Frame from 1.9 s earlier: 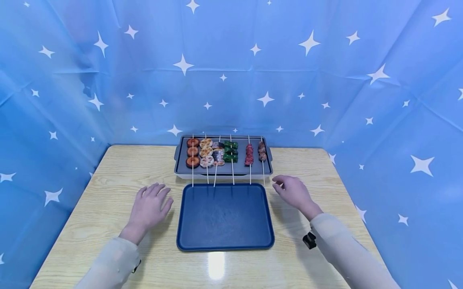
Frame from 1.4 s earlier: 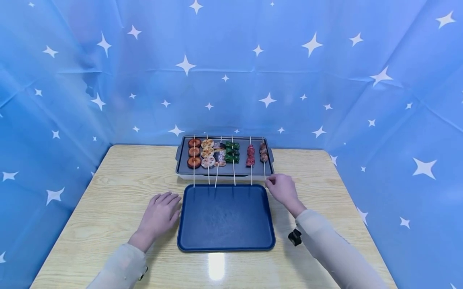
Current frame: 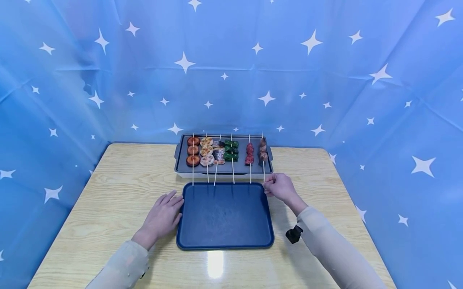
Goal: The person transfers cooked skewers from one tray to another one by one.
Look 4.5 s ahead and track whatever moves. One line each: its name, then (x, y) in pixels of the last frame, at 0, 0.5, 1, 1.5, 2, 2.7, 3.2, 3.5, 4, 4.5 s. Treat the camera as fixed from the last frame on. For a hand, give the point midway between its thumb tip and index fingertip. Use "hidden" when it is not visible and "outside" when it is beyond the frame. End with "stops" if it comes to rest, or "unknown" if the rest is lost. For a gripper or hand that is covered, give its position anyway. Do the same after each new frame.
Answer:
brown meat skewer: (263, 151) (264, 150) (263, 158) (264, 174) (263, 191) (263, 202) stops
right hand: (270, 185) (271, 188) (273, 198) (275, 217) (277, 235) (280, 245) (273, 242) (272, 239) (273, 232) (273, 207)

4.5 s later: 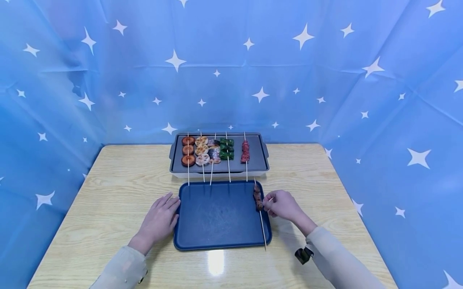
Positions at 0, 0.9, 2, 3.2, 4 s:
right hand: (270, 204) (253, 177) (251, 173) stops

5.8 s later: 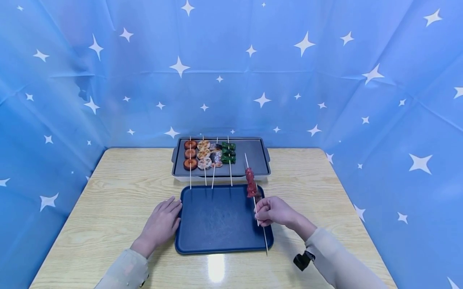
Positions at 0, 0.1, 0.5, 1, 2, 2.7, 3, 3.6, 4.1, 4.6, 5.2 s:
red meat skewer: (251, 183) (252, 186) (252, 197) (253, 204) (253, 209) stops
right hand: (262, 217) (263, 221) (264, 232) (265, 240) (263, 242) (260, 241) (261, 240) (263, 232) (252, 207) (241, 190) (237, 181)

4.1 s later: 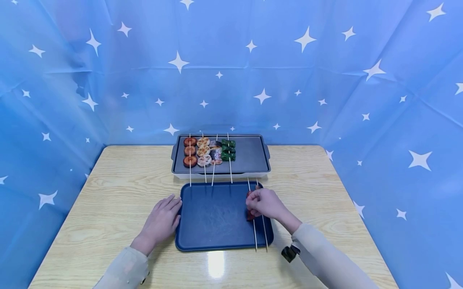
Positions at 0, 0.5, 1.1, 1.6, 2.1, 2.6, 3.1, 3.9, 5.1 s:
green pepper skewer: (229, 150) (229, 150) (229, 150) (228, 150) (228, 151) (229, 151) (229, 150) (230, 144) (232, 159)
right hand: (252, 204) (241, 187) (237, 178) (235, 176) (235, 173) (237, 172) (238, 171) (239, 173) (245, 195)

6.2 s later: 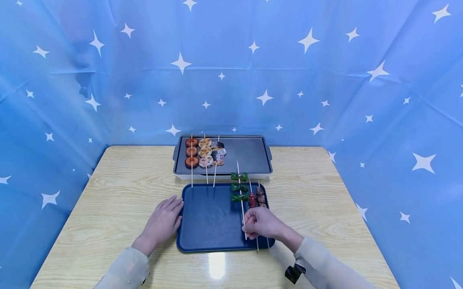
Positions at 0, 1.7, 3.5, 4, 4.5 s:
green pepper skewer: (239, 187) (241, 205) stops
right hand: (250, 229) (252, 245) (249, 242) (249, 242) (252, 230)

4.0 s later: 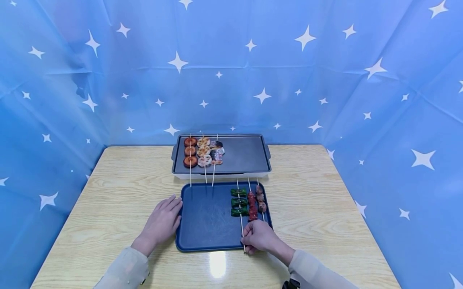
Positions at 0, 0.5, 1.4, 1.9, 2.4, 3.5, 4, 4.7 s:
right hand: (248, 241) (251, 229) (230, 189) (221, 181) (217, 181) (218, 181) (220, 180) (226, 180)

